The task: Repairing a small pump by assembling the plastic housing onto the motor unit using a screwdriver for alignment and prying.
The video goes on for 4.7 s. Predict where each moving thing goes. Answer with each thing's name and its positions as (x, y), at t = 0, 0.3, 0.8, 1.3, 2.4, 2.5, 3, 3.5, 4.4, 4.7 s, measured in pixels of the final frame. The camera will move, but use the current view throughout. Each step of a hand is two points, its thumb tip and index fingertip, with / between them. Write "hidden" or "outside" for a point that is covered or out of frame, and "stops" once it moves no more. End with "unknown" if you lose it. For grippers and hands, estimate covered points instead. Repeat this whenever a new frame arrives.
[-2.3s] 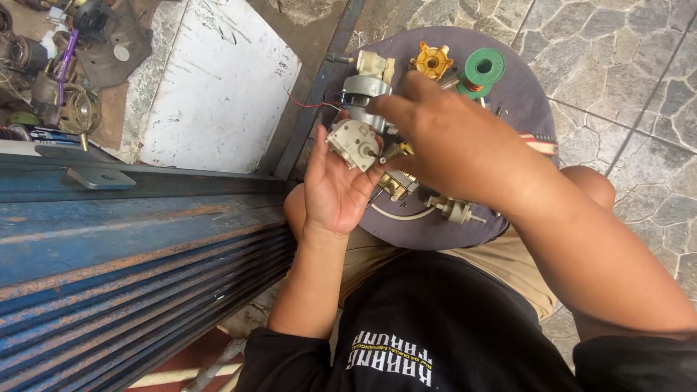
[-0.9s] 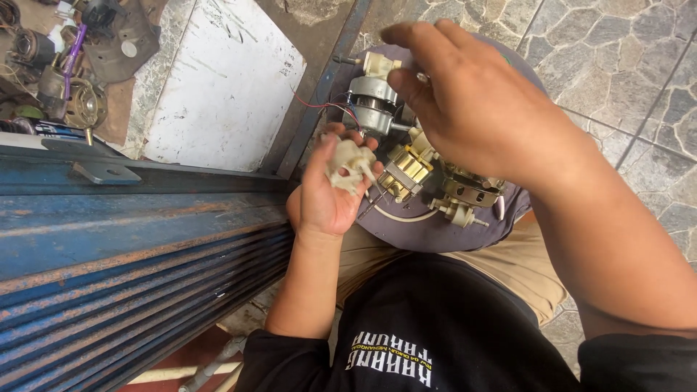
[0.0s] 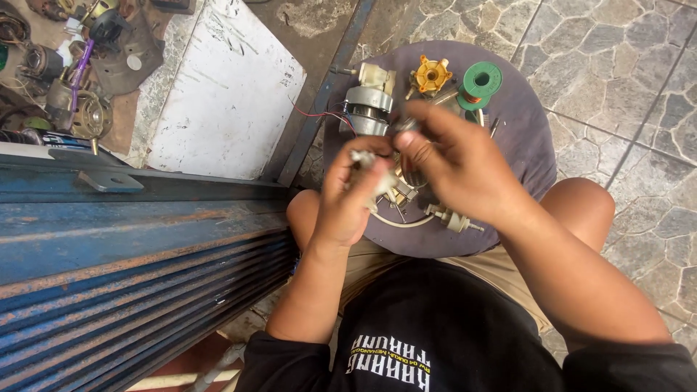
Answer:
cream plastic gearbox housing: (374, 174) (333, 149) (327, 158) (332, 158) (328, 157) (327, 158) (334, 163) (331, 161) (316, 155) (320, 155)
screwdriver with red and white striped handle: (407, 131) (434, 160) (406, 201) (402, 203) (398, 186) (395, 186) (405, 178) (381, 176) (393, 187) (388, 183)
left hand: (380, 168)/(386, 146) (304, 140)/(325, 128) (288, 140)/(314, 126) (299, 137)/(318, 135) (298, 141)/(310, 135) (298, 140)/(311, 135) (302, 148)/(317, 142) (299, 147)/(312, 140) (287, 141)/(301, 133) (291, 141)/(306, 133)
right hand: (402, 144)/(396, 111) (439, 186)/(427, 149) (418, 227)/(413, 194) (415, 223)/(410, 207) (417, 193)/(419, 162) (398, 204)/(417, 174) (427, 181)/(429, 161) (418, 205)/(390, 166) (426, 215)/(415, 182) (422, 210)/(410, 179)

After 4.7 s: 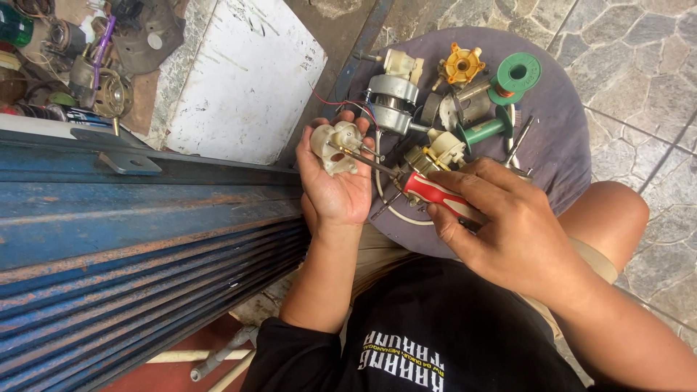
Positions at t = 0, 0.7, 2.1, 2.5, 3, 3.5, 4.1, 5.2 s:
right hand: (441, 212)/(430, 179) (428, 204)/(430, 179) (416, 212)/(438, 155) (425, 204)/(414, 180) (431, 193)/(415, 173) (438, 204)/(423, 177) (426, 197)/(436, 170) (424, 197)/(437, 171)

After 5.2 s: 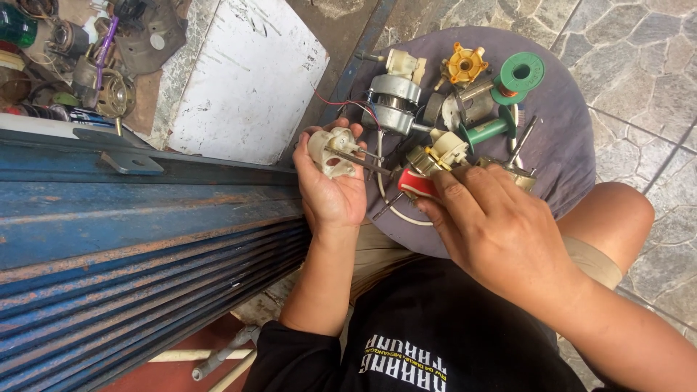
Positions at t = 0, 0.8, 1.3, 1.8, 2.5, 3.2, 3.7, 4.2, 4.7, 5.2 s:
cream plastic gearbox housing: (333, 151) (334, 152) (329, 153) (332, 154) (335, 155) (336, 154) (334, 155) (341, 153) (335, 146) (378, 157)
screwdriver with red and white striped handle: (401, 179) (399, 181) (398, 189) (403, 192) (407, 194) (409, 188) (407, 193) (412, 192) (443, 194) (478, 171)
left hand: (304, 137)/(318, 132) (304, 137)/(323, 129) (298, 139)/(315, 131) (300, 137)/(318, 132) (303, 138)/(324, 132) (304, 138)/(321, 131) (303, 140)/(320, 133) (312, 137)/(326, 130) (306, 132)/(323, 120) (372, 164)/(366, 133)
right hand: (424, 197)/(438, 171) (431, 202)/(434, 182) (429, 212)/(437, 189) (423, 213)/(435, 192) (430, 214)/(448, 206) (430, 202)/(439, 179) (421, 217)/(444, 208) (421, 205)/(435, 191) (452, 209)/(449, 188) (436, 185)/(456, 167)

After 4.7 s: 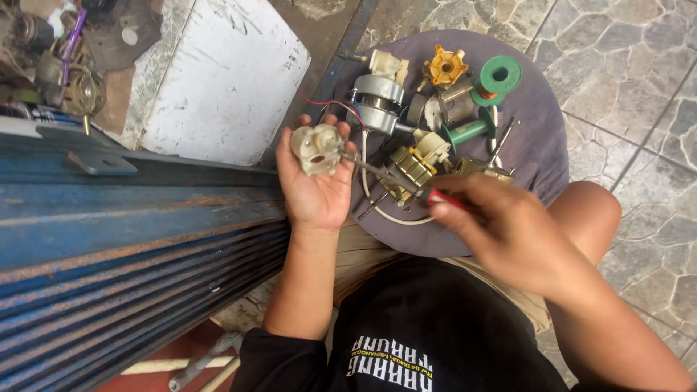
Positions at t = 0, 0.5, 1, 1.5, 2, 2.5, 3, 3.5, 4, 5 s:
cream plastic gearbox housing: (318, 148) (363, 159) (370, 165) (370, 168) (372, 165) (376, 168) (376, 173) (334, 160) (333, 166) (342, 166)
screwdriver with red and white striped handle: (428, 196) (462, 173) (450, 174) (448, 184) (455, 177) (459, 175) (467, 186) (445, 185) (437, 186) (443, 186)
left hand: (287, 133)/(305, 121) (357, 167)/(350, 135) (364, 182)/(354, 138) (373, 189)/(352, 133) (371, 191)/(345, 132) (371, 190)/(355, 137) (364, 191)/(361, 139) (303, 158)/(329, 128) (307, 163)/(328, 129) (346, 174)/(335, 126)
right hand: (437, 212)/(434, 191) (421, 188)/(441, 170) (423, 177)/(441, 180) (436, 185)/(443, 171) (429, 184)/(444, 165) (429, 180)/(462, 201) (428, 207)/(446, 190) (451, 201)/(442, 170) (447, 202)/(435, 174) (466, 196)/(449, 171)

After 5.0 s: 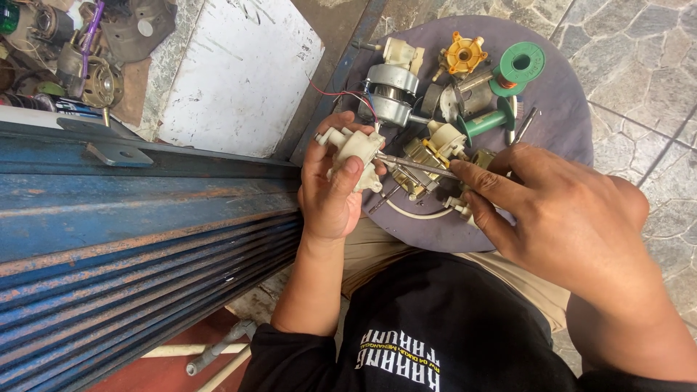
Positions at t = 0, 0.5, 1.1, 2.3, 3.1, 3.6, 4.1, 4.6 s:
cream plastic gearbox housing: (354, 156) (355, 157) (356, 155) (357, 148) (349, 144) (356, 151) (357, 150) (369, 151)
screwdriver with red and white striped handle: (457, 177) (458, 174) (458, 173) (509, 89) (427, 96) (429, 95) (453, 84) (530, 129)
left hand: (359, 164)/(348, 115) (353, 163)/(349, 116) (338, 149)/(350, 115) (345, 150)/(344, 114) (332, 154)/(336, 121) (337, 157)/(343, 123) (340, 158)/(344, 123) (358, 171)/(346, 138)
right hand: (481, 189)/(464, 162) (488, 184)/(472, 158) (487, 183)/(470, 159) (491, 109)/(506, 86) (459, 103)/(445, 93) (458, 96)/(452, 93) (461, 101)/(456, 90) (463, 125)/(481, 88)

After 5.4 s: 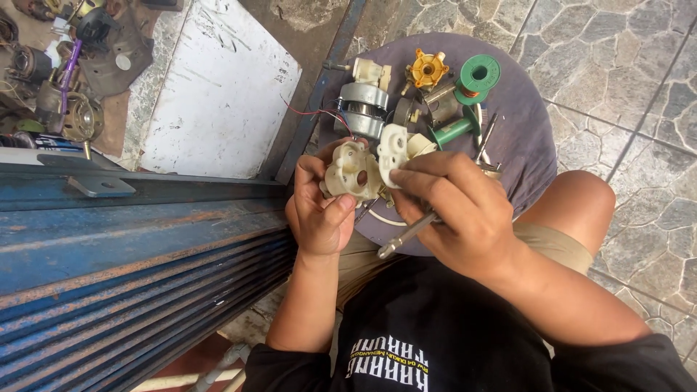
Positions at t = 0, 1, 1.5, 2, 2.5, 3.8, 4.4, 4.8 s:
cream plastic gearbox housing: (351, 173) (364, 187) (345, 189) (327, 177) (342, 158) (370, 159) (325, 167) (336, 165)
cream plastic gearbox cover: (393, 154) (360, 182) (344, 184) (326, 170) (342, 151) (366, 151) (323, 168) (335, 169)
screwdriver with red and white striped handle: (427, 220) (424, 220) (371, 239) (523, 142) (466, 157) (481, 156) (518, 110) (483, 93)
left hand: (350, 203)/(325, 176) (356, 213)/(338, 155) (351, 219)/(336, 175) (314, 180)/(310, 157) (328, 162)/(328, 130) (367, 172)/(358, 131) (321, 180)/(316, 143) (329, 183)/(327, 145)
right hand: (394, 186)/(399, 173) (381, 221)/(375, 159) (374, 228)/(355, 171) (466, 137)/(484, 75) (422, 165)/(421, 134) (436, 161)/(432, 123) (514, 123)/(531, 63) (482, 89)/(490, 66)

